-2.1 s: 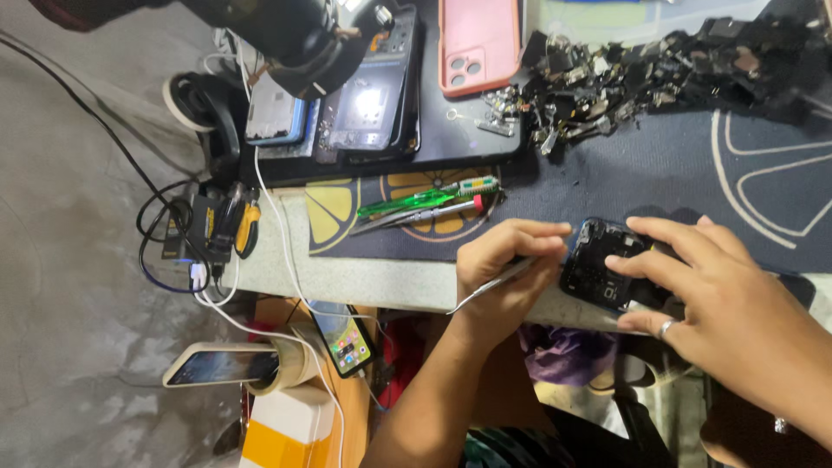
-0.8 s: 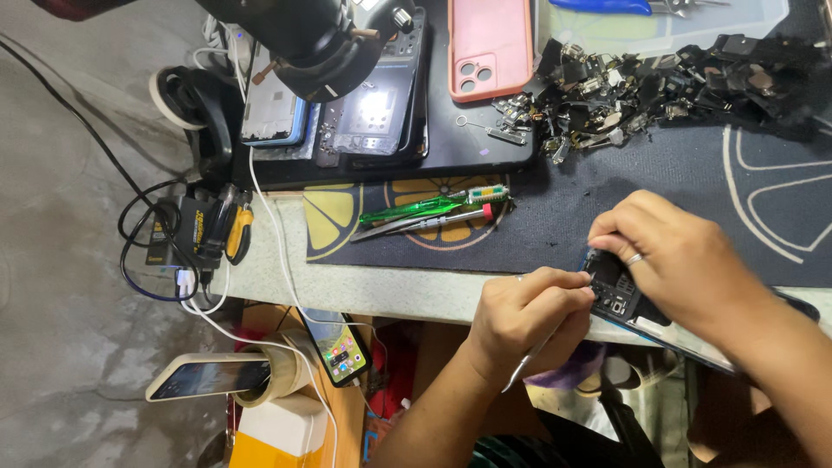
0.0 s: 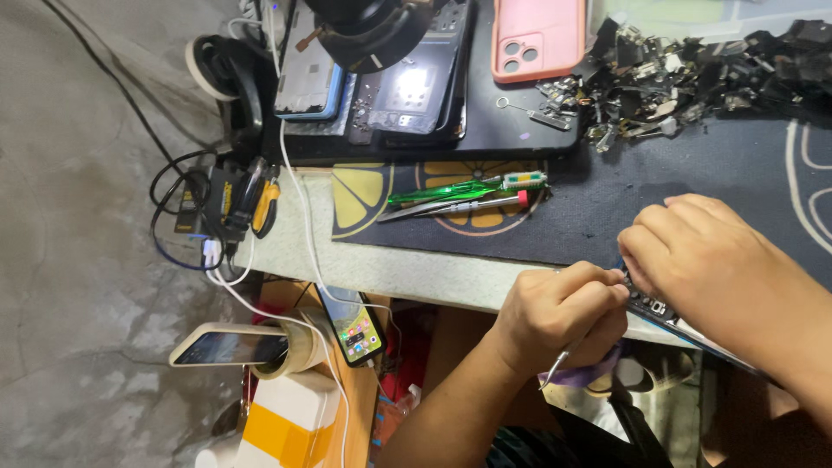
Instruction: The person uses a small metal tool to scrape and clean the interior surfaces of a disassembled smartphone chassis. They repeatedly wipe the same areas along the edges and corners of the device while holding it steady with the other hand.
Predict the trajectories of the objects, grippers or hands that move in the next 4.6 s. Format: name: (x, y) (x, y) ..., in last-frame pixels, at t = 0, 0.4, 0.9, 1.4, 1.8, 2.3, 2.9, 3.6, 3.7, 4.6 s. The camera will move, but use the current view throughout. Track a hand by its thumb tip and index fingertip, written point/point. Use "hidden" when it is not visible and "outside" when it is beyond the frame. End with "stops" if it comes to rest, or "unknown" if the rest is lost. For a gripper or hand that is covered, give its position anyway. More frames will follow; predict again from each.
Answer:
disassembled blue smartphone chassis: (725, 319) (733, 325) (739, 319) (753, 314) (753, 309) (737, 307) (737, 312) (744, 309) (744, 309) (755, 310)
left hand: (620, 297)/(612, 297) (622, 300)/(616, 298) (622, 292)/(614, 299) (622, 295)/(620, 295) (623, 290)/(622, 292) (620, 293)/(620, 290) (623, 294)/(614, 297) (618, 296)/(621, 287) (620, 294)/(620, 289) (630, 287)/(635, 281)
right hand: (635, 271)/(640, 254) (643, 269)/(649, 242) (679, 221)/(684, 209) (664, 397)/(670, 379) (653, 270)/(649, 250) (648, 264)/(633, 240) (654, 245)/(647, 235) (641, 257)/(636, 242) (641, 253)/(644, 243) (705, 373)/(704, 345)

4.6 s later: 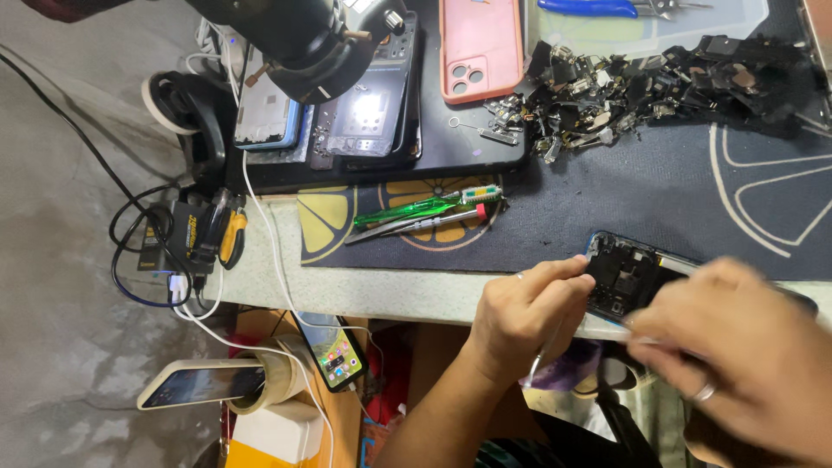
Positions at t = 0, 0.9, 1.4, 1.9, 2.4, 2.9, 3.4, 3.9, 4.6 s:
thin metal scraping tool: (541, 352) (549, 333) (535, 313) (539, 325) (537, 313) (539, 316) (539, 311) (538, 309) (530, 347)
left hand: (582, 287)/(585, 281) (583, 286)/(582, 283) (581, 276)/(574, 276) (580, 283)/(575, 285) (581, 272)/(577, 272) (583, 277)/(577, 277) (583, 275)/(575, 278) (585, 275)/(579, 275) (582, 300)/(580, 298)
right hand: (659, 362)/(655, 336) (654, 346)/(611, 294) (659, 347)/(606, 298) (651, 345)/(607, 298) (653, 343)/(608, 301) (648, 344)/(608, 303) (649, 337)/(608, 300) (648, 335)/(610, 299) (648, 333)/(622, 303)

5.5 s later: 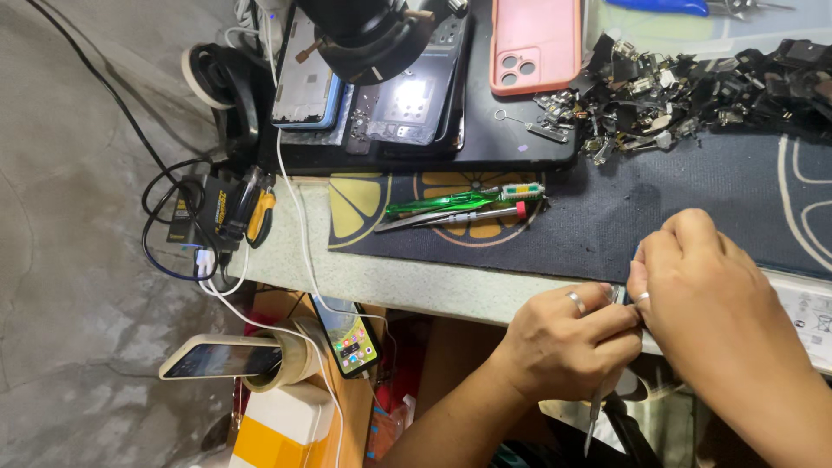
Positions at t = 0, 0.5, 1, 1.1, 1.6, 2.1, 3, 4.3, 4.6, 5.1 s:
thin metal scraping tool: (601, 383) (599, 380) (594, 379) (595, 382) (595, 381) (599, 383) (564, 342) (576, 341) (584, 345) (583, 345)
disassembled blue smartphone chassis: (747, 296) (745, 301) (749, 307) (752, 308) (765, 314) (775, 325) (746, 297) (742, 293) stops
left hand: (619, 352)/(617, 348) (620, 348)/(623, 337) (616, 343)/(617, 339) (619, 346)/(618, 339) (625, 348)/(627, 339) (627, 339)/(632, 342) (605, 311)/(628, 305) (622, 304)/(623, 298) (626, 295)/(621, 297) (624, 294)/(617, 299)
right hand: (636, 272)/(652, 267) (644, 282)/(658, 259) (651, 258)/(668, 236) (670, 234)/(682, 221) (704, 348)/(710, 347) outside/(717, 441) (659, 347)/(650, 262) (648, 343)/(637, 254) stops

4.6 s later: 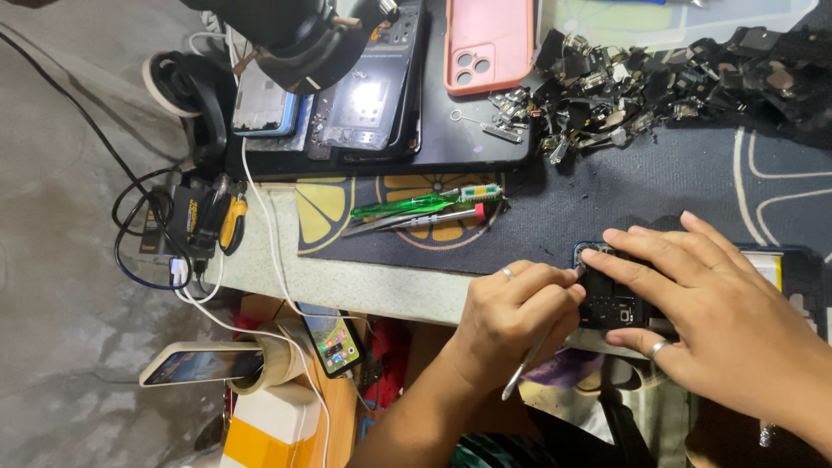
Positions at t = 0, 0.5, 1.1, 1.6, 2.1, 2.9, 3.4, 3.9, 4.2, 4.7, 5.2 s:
thin metal scraping tool: (536, 346) (535, 346) (540, 354) (547, 352) (546, 350) (553, 351) (548, 352) (533, 321) (565, 347) (547, 341) (539, 334)
left hand: (578, 295)/(571, 298) (576, 294)/(567, 300) (583, 294)/(570, 302) (583, 299)/(578, 296) (585, 291)/(575, 297) (588, 287)/(574, 301) (590, 288)/(576, 302) (582, 288)/(573, 281) (589, 284)/(585, 286) (584, 286)/(580, 291) (581, 286)/(577, 289)

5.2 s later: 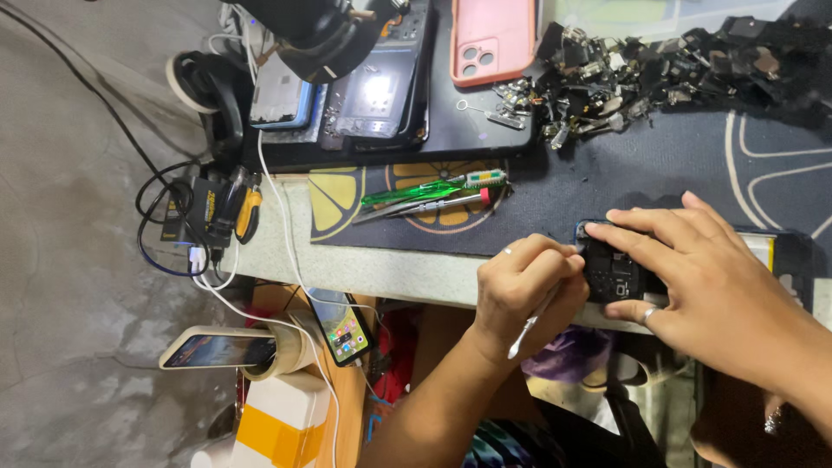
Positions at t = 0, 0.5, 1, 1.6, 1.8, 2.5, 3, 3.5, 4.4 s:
thin metal scraping tool: (537, 312) (525, 332) (542, 345) (548, 354) (549, 357) (545, 361) (542, 365) (549, 372) (548, 359)
disassembled blue smartphone chassis: (693, 266) (688, 272) (675, 272) (683, 269) (684, 272) (679, 279) (678, 282) (687, 286) (685, 277)
left hand: (577, 266)/(573, 267) (556, 290)/(563, 283) (561, 320)/(575, 294) (570, 319)/(582, 297) (568, 322)/(583, 300) (565, 325)/(580, 303) (565, 321)/(579, 303) (570, 328)/(584, 308) (571, 322)/(581, 300)
right hand: (611, 314)/(595, 229) (607, 314)/(591, 235) (583, 253)/(579, 242) (588, 242)/(590, 233) (586, 238)/(591, 230) (672, 184)/(666, 205) (761, 392)/(747, 381) (720, 442)/(683, 387) (593, 255)/(584, 250)

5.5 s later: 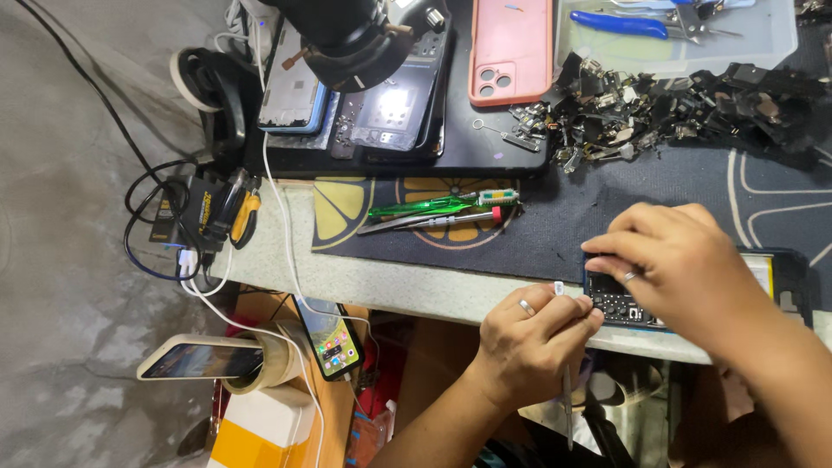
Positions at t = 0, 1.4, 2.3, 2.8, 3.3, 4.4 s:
thin metal scraping tool: (566, 368) (568, 371) (566, 371) (569, 374) (559, 372) (529, 349)
disassembled blue smartphone chassis: (695, 290) (700, 292) (696, 294) (700, 296) (689, 292) (680, 300)
left hand: (587, 331)/(598, 312) (590, 329)/(600, 314) (584, 329)/(598, 312) (588, 327)/(600, 312) (578, 335)/(601, 311) (569, 318)/(566, 315)
right hand: (595, 272)/(596, 251) (597, 254)/(603, 250) (668, 420)/(676, 389) (760, 356)/(763, 343) (618, 343)/(626, 269) (605, 363)/(599, 270)

